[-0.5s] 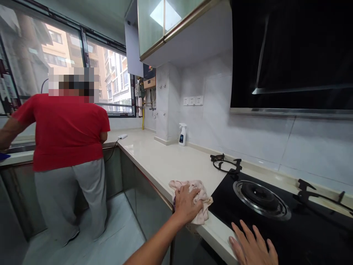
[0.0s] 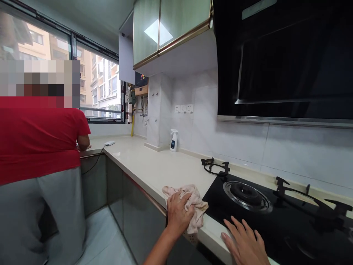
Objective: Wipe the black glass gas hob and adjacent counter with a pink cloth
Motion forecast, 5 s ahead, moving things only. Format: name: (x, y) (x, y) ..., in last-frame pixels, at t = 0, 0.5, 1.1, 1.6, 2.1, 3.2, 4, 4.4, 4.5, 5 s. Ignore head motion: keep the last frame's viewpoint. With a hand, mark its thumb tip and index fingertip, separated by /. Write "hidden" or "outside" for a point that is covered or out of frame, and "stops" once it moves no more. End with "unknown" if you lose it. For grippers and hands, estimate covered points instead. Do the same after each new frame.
pink cloth with purple pattern: (187, 205) (195, 218) (182, 210) (184, 209) outside (192, 214) (247, 258) outside outside outside
left hand: (190, 206)/(191, 195) (200, 223)/(198, 200) (173, 229)/(175, 193) (161, 202)/(166, 187) (162, 199)/(167, 189) (171, 194)/(175, 191) (181, 204)/(182, 197) (184, 207)/(186, 202) stops
right hand: (224, 236)/(224, 222) (224, 224)/(222, 210) (182, 229)/(184, 203) (182, 211)/(180, 199) outside (187, 210)/(187, 201) outside/(250, 258) outside outside outside

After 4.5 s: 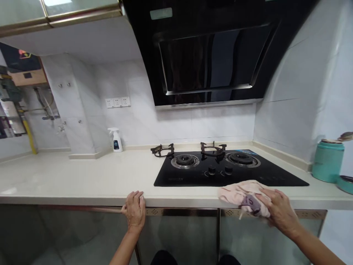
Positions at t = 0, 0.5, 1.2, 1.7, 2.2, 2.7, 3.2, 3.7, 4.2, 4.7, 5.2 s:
pink cloth with purple pattern: (249, 197) (238, 199) (158, 200) (166, 201) (193, 201) (166, 202) (115, 204) (144, 201) (197, 200) (160, 201) (118, 200)
left hand: (141, 197)/(143, 193) (141, 196)/(144, 193) (141, 200)/(132, 190) (164, 213)/(161, 192) (205, 217)/(196, 192) (166, 215)/(166, 195) (112, 211)/(115, 192) (142, 208)/(142, 191) (204, 215)/(202, 193) (156, 210)/(158, 193) (114, 207)/(115, 191)
right hand: (261, 207)/(254, 196) (241, 206)/(237, 193) (158, 209)/(153, 192) (182, 201)/(176, 186) (215, 199)/(213, 191) (215, 203)/(213, 192) (214, 203)/(212, 192) stops

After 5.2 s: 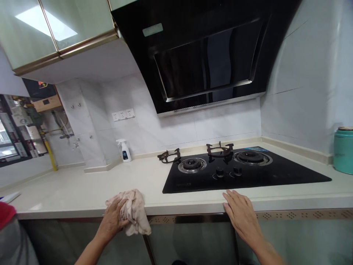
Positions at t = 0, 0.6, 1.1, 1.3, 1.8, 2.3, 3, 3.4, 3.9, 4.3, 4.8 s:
pink cloth with purple pattern: (130, 211) (150, 211) (204, 207) (204, 208) (151, 211) (127, 213) (184, 210) (198, 210) (190, 207) (179, 209) (190, 206)
left hand: (126, 218)/(126, 202) (148, 219)/(146, 201) (211, 223)/(203, 198) (205, 223)/(203, 200) (147, 219)/(148, 201) (123, 219)/(122, 202) (188, 222)/(181, 199) (206, 224)/(198, 199) (188, 219)/(182, 197) (164, 190)/(164, 186) (159, 186)/(160, 188)
right hand: (225, 205)/(223, 194) (225, 206)/(223, 195) (227, 207)/(224, 197) (227, 207)/(224, 197) (226, 206)/(223, 195) (225, 206)/(223, 195) (226, 207)/(224, 196) (219, 212)/(217, 197) (192, 222)/(187, 204) (171, 220)/(166, 196) (194, 210)/(186, 203)

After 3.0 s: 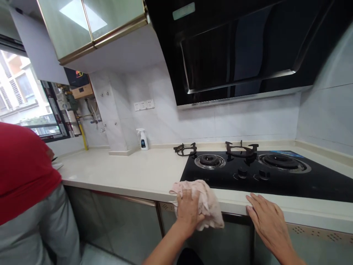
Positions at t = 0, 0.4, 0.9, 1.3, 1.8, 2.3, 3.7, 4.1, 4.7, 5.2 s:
pink cloth with purple pattern: (200, 202) (215, 205) (209, 201) (196, 200) (208, 200) (316, 216) (220, 205) (236, 205) (258, 204) (185, 205)
left hand: (203, 214)/(198, 191) (222, 219)/(216, 194) (206, 212)/(201, 189) (181, 180)/(182, 176) (176, 176)/(176, 177) (171, 177)/(170, 178) (170, 182)/(170, 183) stops
right hand: (249, 208)/(246, 196) (241, 212)/(240, 196) (209, 215)/(206, 197) (187, 209)/(183, 186) (211, 204)/(204, 196) (331, 221)/(319, 209) (225, 211)/(213, 200) unknown

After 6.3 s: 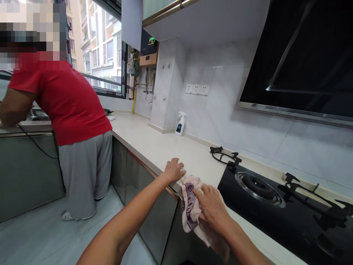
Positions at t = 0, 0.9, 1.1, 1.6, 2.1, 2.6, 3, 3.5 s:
pink cloth with purple pattern: (200, 210) (217, 226) (254, 251) outside outside (250, 234) (299, 257) outside
left hand: (185, 172)/(183, 168) (195, 173)/(193, 172) (226, 187)/(224, 185) (248, 210)/(246, 202) (255, 212)/(250, 204) (244, 192)/(243, 191) (250, 206)/(245, 197) (248, 207)/(242, 196)
right hand: (200, 213)/(193, 192) (227, 232)/(214, 211) outside/(255, 240) unknown

